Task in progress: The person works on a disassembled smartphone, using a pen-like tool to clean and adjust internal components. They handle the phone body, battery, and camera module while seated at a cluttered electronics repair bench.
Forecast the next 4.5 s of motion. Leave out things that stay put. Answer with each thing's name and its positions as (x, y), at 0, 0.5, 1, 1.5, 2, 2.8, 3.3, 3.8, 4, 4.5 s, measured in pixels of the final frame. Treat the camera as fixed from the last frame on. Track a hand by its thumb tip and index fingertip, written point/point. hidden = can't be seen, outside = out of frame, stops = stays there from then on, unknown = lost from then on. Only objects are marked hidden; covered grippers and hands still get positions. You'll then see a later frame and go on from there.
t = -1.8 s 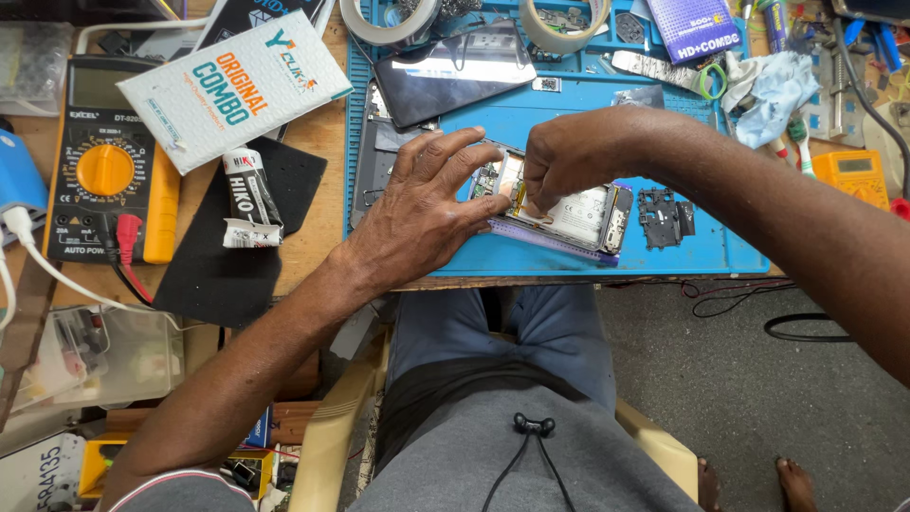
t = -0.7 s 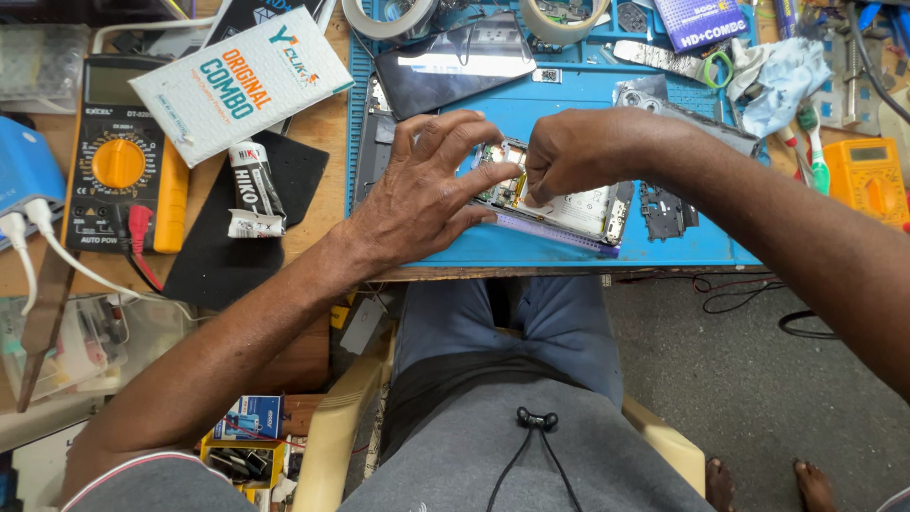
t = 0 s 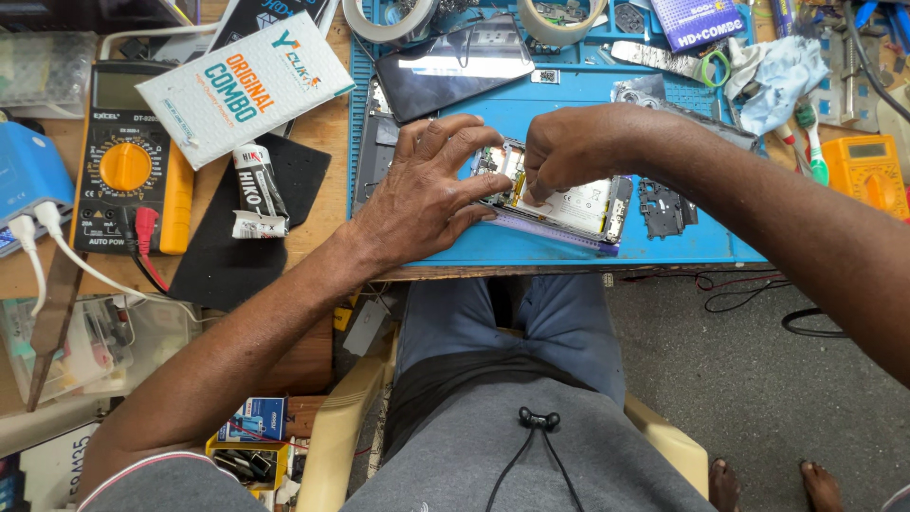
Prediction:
opened smartphone body with battery: (552, 195) (550, 189) (549, 192) (556, 208) (552, 204) (551, 220) stops
black plastic motherboard cover: (665, 208) (665, 208) (665, 208) (665, 208) (688, 225) (618, 175) (580, 148) (493, 205) stops
left hand: (490, 223)/(505, 192) (494, 220)/(505, 196) (491, 207)/(500, 194) (483, 229)/(506, 133) (485, 238)/(496, 141) (483, 254)/(508, 162) (485, 256)/(505, 162) (481, 257)/(499, 162) stops
right hand: (534, 204)/(547, 200) (535, 201)/(543, 191) (535, 200)/(540, 187) (604, 167)/(605, 155) (677, 259)/(678, 196) (583, 137)/(576, 130) (584, 182)/(590, 123) (531, 158)/(525, 152) (525, 170)/(518, 163) (526, 176)/(516, 167)

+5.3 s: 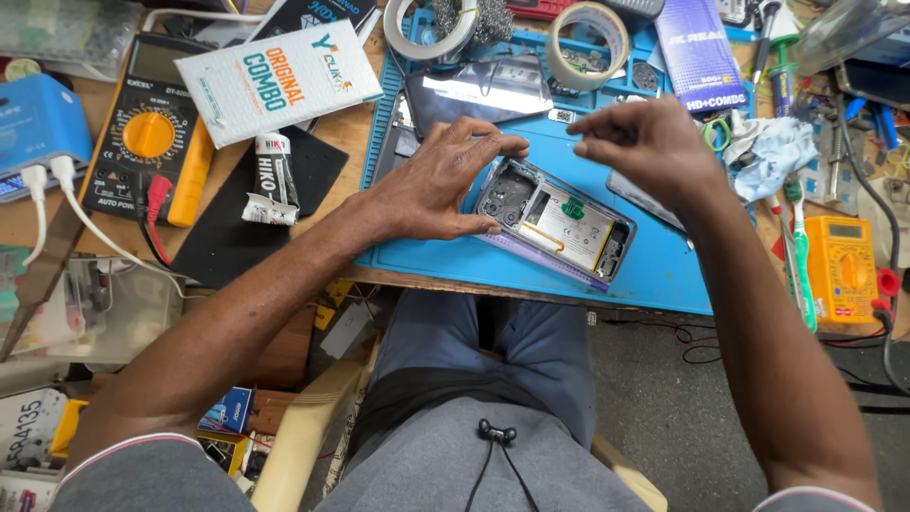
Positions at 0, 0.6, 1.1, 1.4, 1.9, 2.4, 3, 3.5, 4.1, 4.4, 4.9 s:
opened smartphone body with battery: (555, 220) (559, 205) (574, 250) (578, 280) (584, 296) (587, 291) (580, 292) (582, 285) (586, 246) (607, 191) (594, 172)
black plastic motherboard cover: (506, 195) (519, 178) (551, 197) (568, 220) (592, 239) (600, 230) (600, 249) (604, 247) (608, 189) (633, 127) (613, 104)
left hand: (491, 240)/(525, 149) (495, 188)/(479, 130) (512, 216)/(534, 203) (526, 229)/(550, 218) (552, 237)/(576, 229) (563, 226)/(587, 220) (579, 216)/(596, 229) (587, 225)/(593, 232) (566, 181)/(575, 194) (575, 235)/(591, 235) (568, 245)/(577, 239)
right hand: (578, 157)/(575, 135) (587, 263)/(597, 170) (571, 316)/(633, 229) (590, 303)/(628, 235) (622, 244)/(619, 218) (629, 247)/(624, 236) (631, 254)/(625, 250) (632, 253)/(629, 244) (617, 264)/(613, 252) (638, 205)/(632, 197) (603, 266)/(613, 225)

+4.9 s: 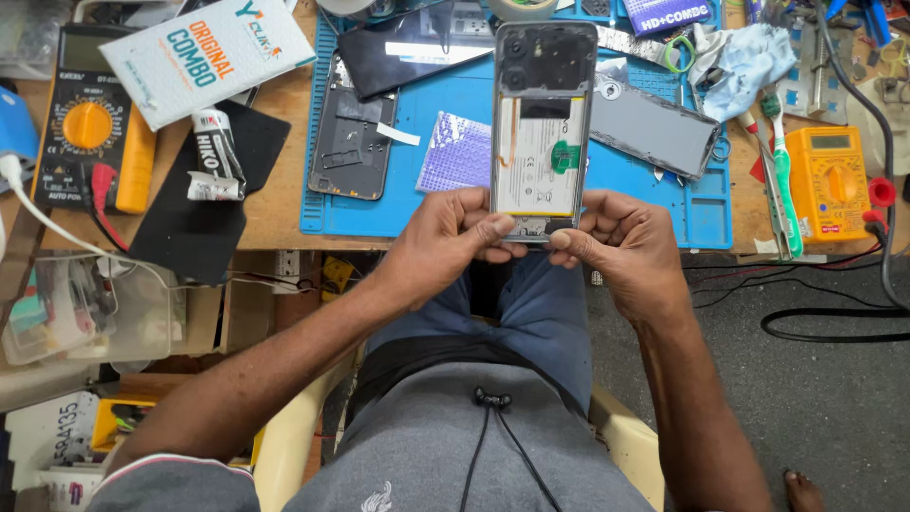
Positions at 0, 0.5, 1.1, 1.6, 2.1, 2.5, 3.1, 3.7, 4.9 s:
opened smartphone body with battery: (542, 134) (577, 195) (564, 167) (527, 177) (557, 186) (580, 193) (593, 180) (576, 179) (540, 173)
left hand: (512, 217)/(527, 208) (505, 216)/(493, 167) (492, 143)/(496, 122) (501, 164)/(518, 147) (514, 174)/(523, 157) (552, 188)/(557, 169) (566, 165)/(586, 127) (551, 153)/(556, 121) (502, 158)/(508, 143)
right hand: (555, 234)/(565, 189) (604, 209)/(616, 176) (593, 184)/(605, 144) (549, 191)/(555, 161) (590, 196)/(601, 170) (607, 205)/(622, 174) (636, 182)/(654, 140) (611, 182)/(631, 138) (583, 178)/(592, 157)

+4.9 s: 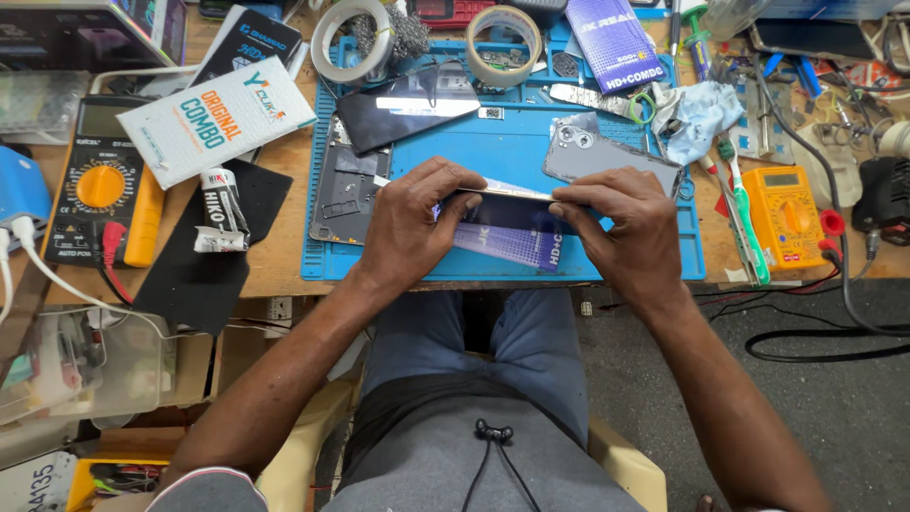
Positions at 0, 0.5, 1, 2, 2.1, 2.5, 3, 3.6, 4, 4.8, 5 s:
opened smartphone body with battery: (512, 208) (513, 210) (533, 210) (502, 210) (503, 221) (510, 224) (508, 225) (507, 229) stops
small SIM card tray: (491, 112) (491, 112) (491, 112) (491, 112) (491, 112) (491, 112) (491, 112) (485, 119) (473, 134) (558, 134) (575, 132)
left hand: (477, 197)/(481, 184) (473, 197)/(479, 182) (515, 209)/(520, 198) (481, 257)/(471, 175) (491, 264)/(472, 180) (476, 242)/(464, 164) (463, 241)/(457, 183) (463, 244)/(453, 182) (473, 142)/(477, 129) (518, 136)/(505, 139) (522, 143)/(520, 136)
right hand: (550, 209)/(555, 190) (576, 216)/(584, 194) (570, 220)/(574, 202) (505, 297)/(533, 212) (507, 297)/(534, 210) (587, 216)/(589, 184) (530, 134)/(530, 125) (526, 136)/(537, 135) (518, 135)/(527, 132) (556, 125)/(555, 116) (560, 126)/(562, 113)

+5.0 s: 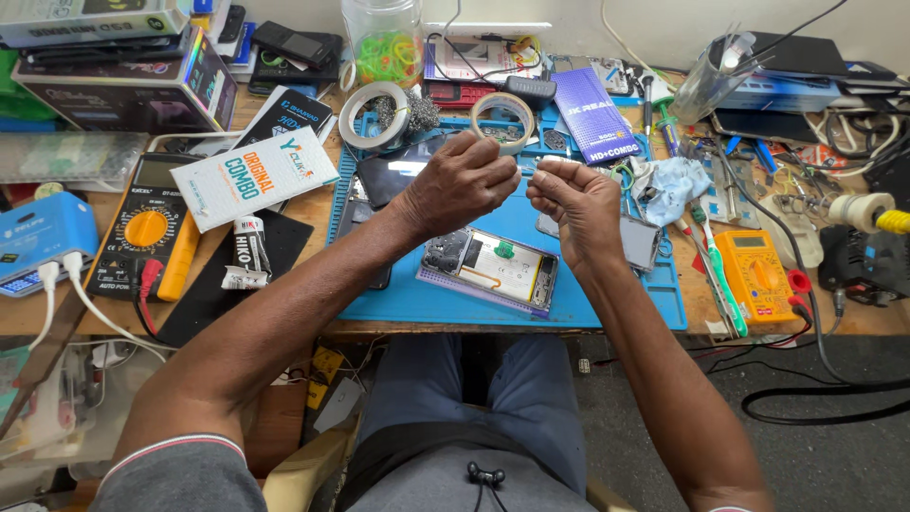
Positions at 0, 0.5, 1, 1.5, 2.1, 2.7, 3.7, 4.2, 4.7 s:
opened smartphone body with battery: (491, 266) (490, 244) (466, 219) (516, 213) (517, 223) (524, 226) (534, 238) stops
black plastic motherboard cover: (445, 252) (444, 227) (443, 193) hidden hidden hidden hidden hidden hidden
small SIM card tray: (529, 168) (562, 205) (592, 211) (630, 186) (611, 196) (606, 204) hidden hidden hidden
left hand: (506, 188)/(504, 182) (435, 274)/(455, 191) (456, 243)/(442, 140) (536, 263)/(555, 163) (537, 266)/(563, 176) (538, 263)/(562, 182) (545, 200)/(554, 176) (539, 210)/(545, 187) (531, 213)/(534, 192)
right hand: (539, 175)/(541, 164) (573, 200)/(574, 189) (599, 206)/(599, 194) (604, 194)/(601, 182) (587, 205)/(589, 193) (580, 218)/(585, 194) (578, 226)/(580, 194) (570, 223)/(572, 197) (566, 219)/(565, 196)

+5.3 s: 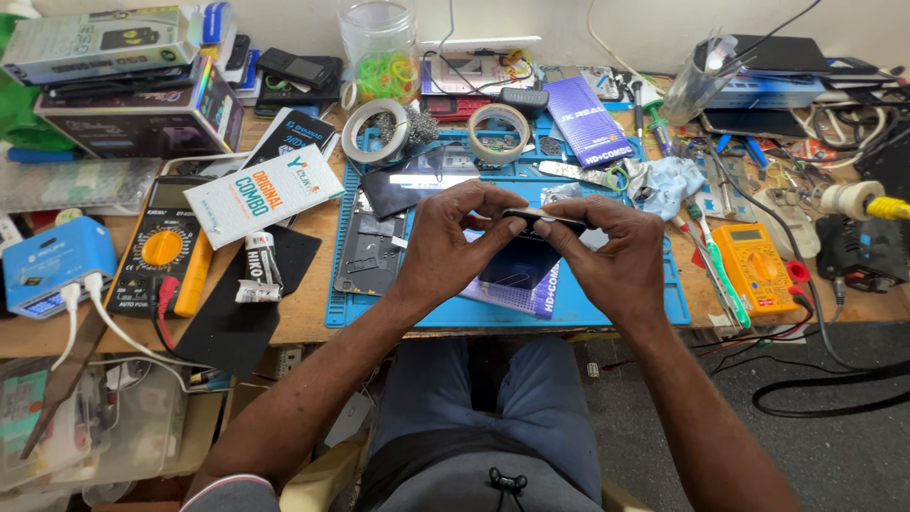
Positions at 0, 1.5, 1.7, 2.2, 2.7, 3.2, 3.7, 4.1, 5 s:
opened smartphone body with battery: (523, 247) (480, 268) (486, 267) (481, 278) (492, 279) (498, 279) (507, 283) (523, 287) (523, 287)
black plastic motherboard cover: hidden hidden hidden (439, 258) (449, 262) (457, 268) (468, 278) (479, 278) (479, 278)
black precision screwdriver: (638, 108) (638, 108) (638, 108) (638, 108) (638, 108) (638, 108) (638, 108) (609, 128) (539, 176)
left hand: (520, 222)/(521, 204) (455, 290)/(458, 238) (462, 309)/(458, 247) (495, 329)/(488, 255) (513, 339)/(505, 260) (481, 293)/(473, 230) (487, 294)/(482, 232) (475, 268)/(470, 220) (446, 277)/(438, 233)
right hand: (540, 226)/(546, 207) (487, 291)/(471, 269) (484, 298)/(480, 264) (550, 281)/(556, 235) (624, 235)/(628, 188) (720, 231)/(716, 219) (726, 234)/(716, 207) (671, 120)/(685, 115) (527, 188)/(531, 174)

